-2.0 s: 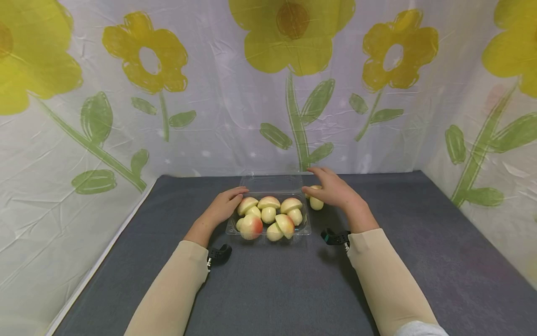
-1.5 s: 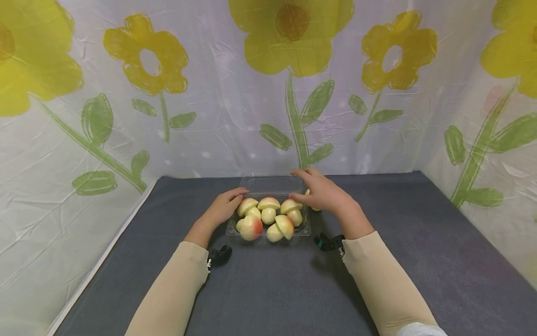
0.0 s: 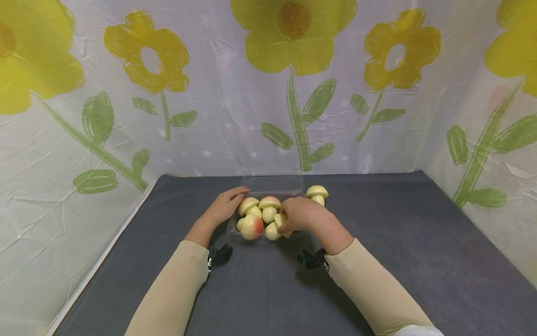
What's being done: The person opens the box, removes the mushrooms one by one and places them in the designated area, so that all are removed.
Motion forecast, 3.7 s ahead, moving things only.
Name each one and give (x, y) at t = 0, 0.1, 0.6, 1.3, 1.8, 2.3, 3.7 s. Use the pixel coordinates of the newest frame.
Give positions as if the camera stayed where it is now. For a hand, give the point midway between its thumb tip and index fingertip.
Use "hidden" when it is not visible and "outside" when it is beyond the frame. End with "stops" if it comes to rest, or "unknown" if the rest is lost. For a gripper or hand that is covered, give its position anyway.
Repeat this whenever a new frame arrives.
red-capped cream toy mushroom: (279, 227) (278, 227) (273, 222) (282, 207) (290, 200) (303, 192) (340, 187)
right hand: (278, 228) (277, 228) (273, 218) (278, 202) (288, 195) (298, 187) (335, 182)

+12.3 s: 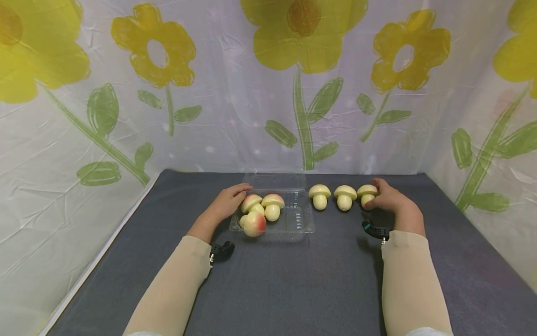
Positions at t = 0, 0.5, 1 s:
right hand: (363, 191) (355, 180) (333, 175)

